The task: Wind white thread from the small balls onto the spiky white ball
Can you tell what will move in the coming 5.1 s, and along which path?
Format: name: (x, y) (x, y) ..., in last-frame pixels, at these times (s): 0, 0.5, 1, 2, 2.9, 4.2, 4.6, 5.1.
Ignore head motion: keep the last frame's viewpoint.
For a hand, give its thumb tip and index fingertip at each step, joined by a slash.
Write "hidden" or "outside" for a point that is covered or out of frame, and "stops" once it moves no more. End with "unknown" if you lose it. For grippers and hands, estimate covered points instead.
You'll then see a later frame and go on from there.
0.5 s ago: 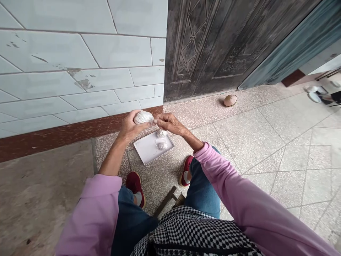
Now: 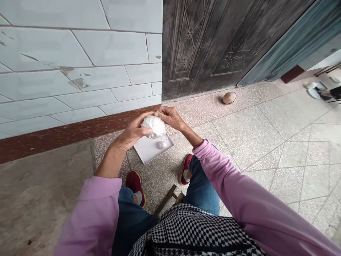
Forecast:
spiky white thread ball: (153, 127) (137, 114) (153, 129) (141, 117) (140, 111) (155, 127) (154, 125) (135, 111)
left hand: (155, 130)/(157, 116) (143, 116)/(133, 107) (155, 131)/(154, 120) (150, 123)/(139, 112) (143, 115)/(135, 106) (162, 128)/(156, 124) (158, 127)/(156, 120) (142, 114)/(132, 106)
right hand: (146, 112)/(160, 118) (144, 126)/(155, 131) (147, 115)/(161, 119) (141, 122)/(151, 127) (149, 124)/(155, 128) (146, 118)/(162, 120) (147, 110)/(161, 115) (140, 130)/(152, 134)

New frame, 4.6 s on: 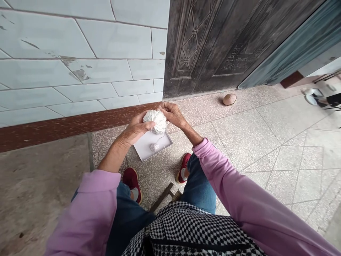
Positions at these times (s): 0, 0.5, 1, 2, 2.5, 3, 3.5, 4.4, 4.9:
spiky white thread ball: (155, 121) (136, 107) (154, 124) (139, 111) (146, 115) (155, 120) (136, 108) (154, 118) (139, 112)
left hand: (159, 124)/(157, 117) (143, 109)/(133, 101) (158, 123)/(156, 117) (142, 109)/(138, 105) (154, 118)/(146, 111) (156, 122)/(156, 111) (143, 109)/(129, 101) (153, 120)/(153, 112) (148, 118)/(137, 106)
right hand: (148, 107)/(161, 112) (140, 126)/(152, 131) (146, 113)/(164, 117) (148, 117)/(153, 123) (146, 108)/(159, 117) (148, 107)/(164, 114) (141, 122)/(154, 127) (151, 107)/(161, 115) (140, 119)/(151, 124)

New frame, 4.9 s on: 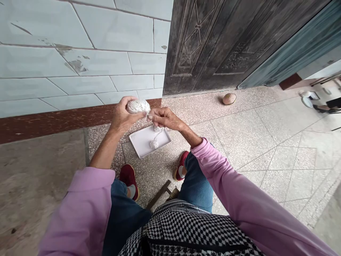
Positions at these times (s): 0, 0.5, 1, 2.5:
spiky white thread ball: (138, 107) (155, 121) (146, 109) (153, 112)
left hand: (147, 114)/(136, 102) (157, 121)/(158, 117) (146, 110)/(146, 102) (154, 113)/(153, 105)
right hand: (139, 115)/(149, 121) (151, 98)/(160, 111) (150, 106)/(155, 111) (155, 103)/(161, 109)

